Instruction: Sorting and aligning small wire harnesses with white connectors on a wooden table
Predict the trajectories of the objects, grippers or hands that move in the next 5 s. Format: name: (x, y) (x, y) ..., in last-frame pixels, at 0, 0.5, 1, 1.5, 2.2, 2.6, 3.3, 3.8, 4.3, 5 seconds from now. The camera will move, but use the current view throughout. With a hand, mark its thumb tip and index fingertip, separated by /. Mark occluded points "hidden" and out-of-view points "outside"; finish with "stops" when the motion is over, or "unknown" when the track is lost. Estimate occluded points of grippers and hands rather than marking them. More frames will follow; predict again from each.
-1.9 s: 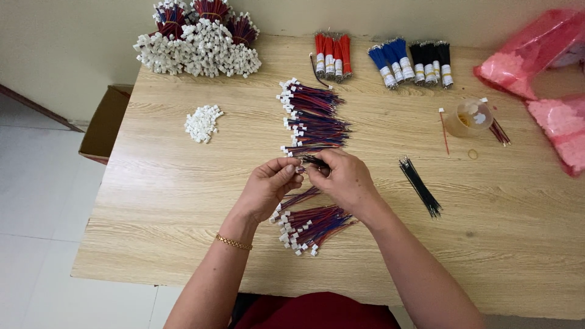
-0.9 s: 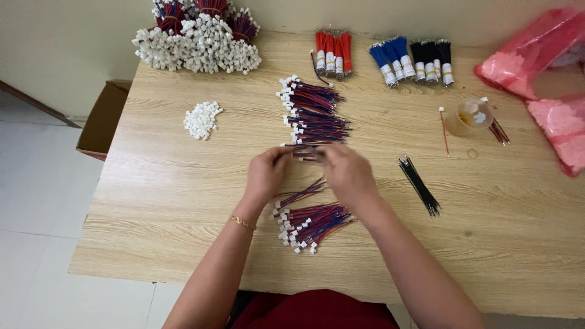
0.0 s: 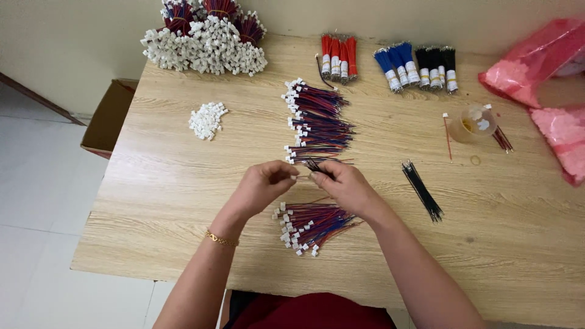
small bunch of black wires: (316, 168) (318, 170) (328, 165) (327, 165) (324, 165) (318, 157) (324, 161) (319, 165) (325, 166) (327, 161)
red and blue wire harness with white connector: (309, 178) (313, 174) (314, 169) (313, 170) (315, 171) (315, 165) (308, 162) hidden hidden hidden
red and blue wire harness with white connector: hidden hidden hidden hidden hidden (305, 204) (302, 205) (312, 178) (314, 173) (315, 168)
left hand: (293, 185)/(297, 174) (304, 170)/(304, 166) (299, 170)/(303, 161) (297, 168)/(303, 162) (301, 168)/(305, 163) (303, 162)/(306, 155) (286, 209)/(284, 204) (299, 182)/(303, 175) (306, 171)/(307, 166) (302, 166)/(305, 158)
right hand: (315, 175)/(315, 178) (313, 174)/(311, 176) (314, 172)/(318, 170) (316, 169)/(318, 167) (316, 171)/(319, 168) (318, 162)/(317, 159) (320, 165)/(320, 163) (316, 172)/(315, 169) (312, 176)/(313, 169) (316, 167)/(317, 163)

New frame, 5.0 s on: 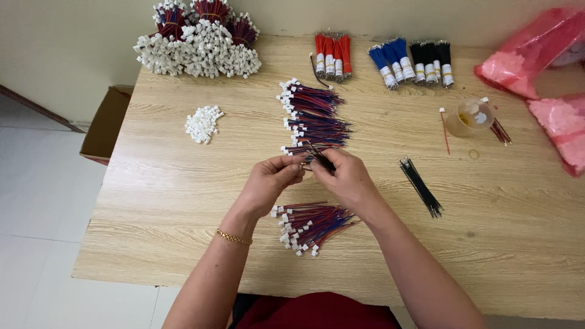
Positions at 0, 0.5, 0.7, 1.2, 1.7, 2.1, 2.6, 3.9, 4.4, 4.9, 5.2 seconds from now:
red and blue wire harness with white connector: hidden hidden hidden hidden (302, 204) (302, 204) (301, 204) (308, 166) stops
left hand: (298, 166)/(301, 159) (293, 166)/(297, 158) (294, 166)/(299, 158) (296, 165)/(299, 158) (294, 164)/(296, 154) (277, 211)/(279, 200) (278, 206)/(279, 203) (296, 166)/(298, 156) stops
right hand: (311, 167)/(313, 163) (307, 167)/(311, 165) (310, 164)/(313, 162) (308, 168)/(314, 164) (311, 160)/(314, 159) (320, 157)/(318, 158) (312, 167)/(309, 167) (307, 169)/(310, 164) stops

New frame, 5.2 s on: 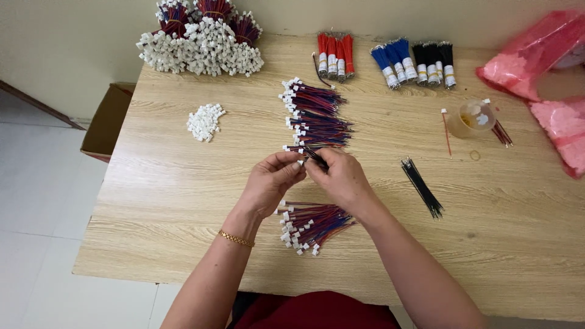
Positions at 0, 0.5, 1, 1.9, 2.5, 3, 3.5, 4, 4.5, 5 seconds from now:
small bunch of black wires: (318, 159) (333, 144) (317, 163) (322, 166) (324, 161) (323, 161) (322, 162) (317, 163) (334, 150) (318, 163)
red and blue wire harness with white connector: hidden (308, 204) (307, 177) (312, 173) (310, 171) (311, 171) (311, 172) (310, 172) (313, 176) (303, 173)
left hand: (299, 165)/(297, 156) (286, 201)/(290, 185) (294, 184)/(296, 177) (304, 168)/(304, 165) (295, 165)/(301, 161) (296, 165)/(302, 162) (298, 167)/(302, 162) (298, 168)/(303, 163) (289, 163)/(292, 158) (293, 211)/(293, 206)
right hand: (309, 165)/(311, 164) (331, 148)/(326, 149) (315, 167)/(314, 170) (312, 170)/(311, 170) (313, 166)/(315, 160) (312, 168)/(316, 163) (313, 168)/(317, 163) (308, 168)/(313, 168) (333, 155)/(324, 150) (313, 166)/(314, 176)

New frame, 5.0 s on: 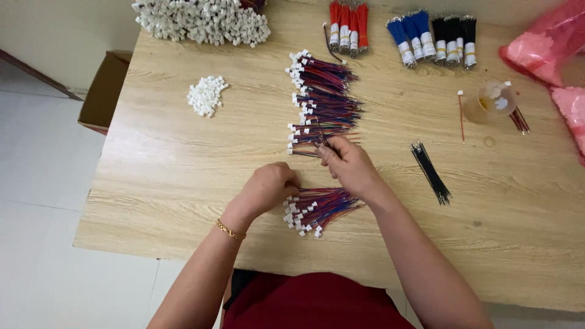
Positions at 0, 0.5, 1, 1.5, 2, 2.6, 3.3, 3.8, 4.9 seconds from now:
small bunch of black wires: (325, 143) (333, 147) (338, 151) (339, 147) (334, 145) (332, 145) (330, 149) (324, 133) (323, 151)
red and blue wire harness with white connector: (315, 189) (315, 181) (319, 155) (320, 152) (314, 151) (317, 151) (318, 153) (313, 153) hidden
red and blue wire harness with white connector: hidden hidden (315, 181) (315, 181) (315, 181) (315, 181) (315, 181) (315, 181) (318, 164)
left hand: (297, 192)/(296, 187) (299, 174)/(303, 169) (312, 155)/(313, 151) (310, 154)/(312, 150) (299, 142)/(306, 142) (303, 143)/(308, 142) (307, 148)/(313, 147) (289, 186)/(289, 176) (310, 152)/(310, 150)
right hand: (320, 146)/(321, 157) (321, 150)/(322, 154) (324, 154)/(322, 153) (326, 151)/(326, 153) (317, 150)/(320, 147) (320, 150)/(324, 147) (317, 151)/(322, 151) (324, 140)/(323, 141) (318, 153)/(315, 156)

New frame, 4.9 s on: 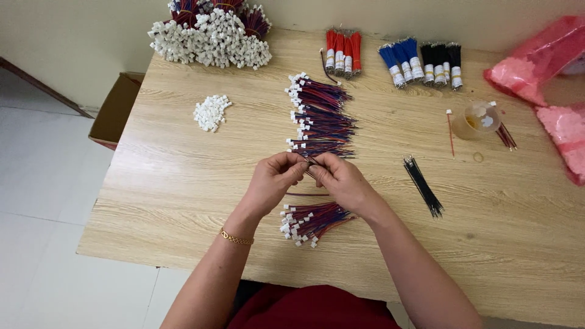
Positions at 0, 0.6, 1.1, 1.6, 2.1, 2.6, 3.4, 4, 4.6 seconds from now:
small bunch of black wires: (317, 164) (330, 159) (328, 161) (327, 160) (322, 157) (321, 146) (315, 162) (315, 159) (327, 158)
red and blue wire harness with white connector: (307, 194) (307, 194) (307, 194) (307, 194) (307, 194) (307, 194) (308, 169) (313, 177) (311, 168)
left hand: (306, 165)/(306, 163) (300, 161)/(305, 154) (300, 164)/(305, 155) (300, 163)/(304, 155) (303, 163)/(307, 156) (285, 196)/(284, 179) (290, 164)/(294, 159) (303, 168)/(306, 165) (294, 161)/(303, 155)
right hand: (313, 166)/(310, 169) (314, 165)/(317, 162) (316, 165)/(318, 166) (314, 160)/(318, 163) (312, 161)/(315, 160) (320, 154)/(320, 148) (318, 167)/(317, 171) (314, 164)/(310, 166) (317, 162)/(315, 164)

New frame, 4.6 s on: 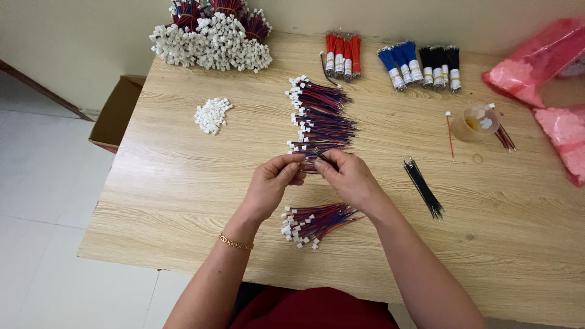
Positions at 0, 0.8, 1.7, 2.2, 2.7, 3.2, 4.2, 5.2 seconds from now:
small bunch of black wires: (327, 161) (327, 160) (323, 164) (322, 163) (322, 163) (327, 146) (312, 171) (323, 167)
red and blue wire harness with white connector: hidden hidden hidden hidden hidden hidden (311, 191) (308, 172)
left hand: (295, 164)/(303, 157) (296, 162)/(301, 157) (298, 164)/(302, 159) (298, 164)/(303, 159) (300, 164)/(304, 159) (300, 161)/(300, 155) (298, 180)/(301, 175) (293, 168)/(299, 163)
right hand: (317, 164)/(315, 166) (314, 163)/(315, 163) (315, 168)/(317, 171) (314, 164)/(314, 165) (310, 167)/(313, 165) (324, 148)/(324, 147) (313, 175)/(313, 175) (309, 174)/(311, 172)

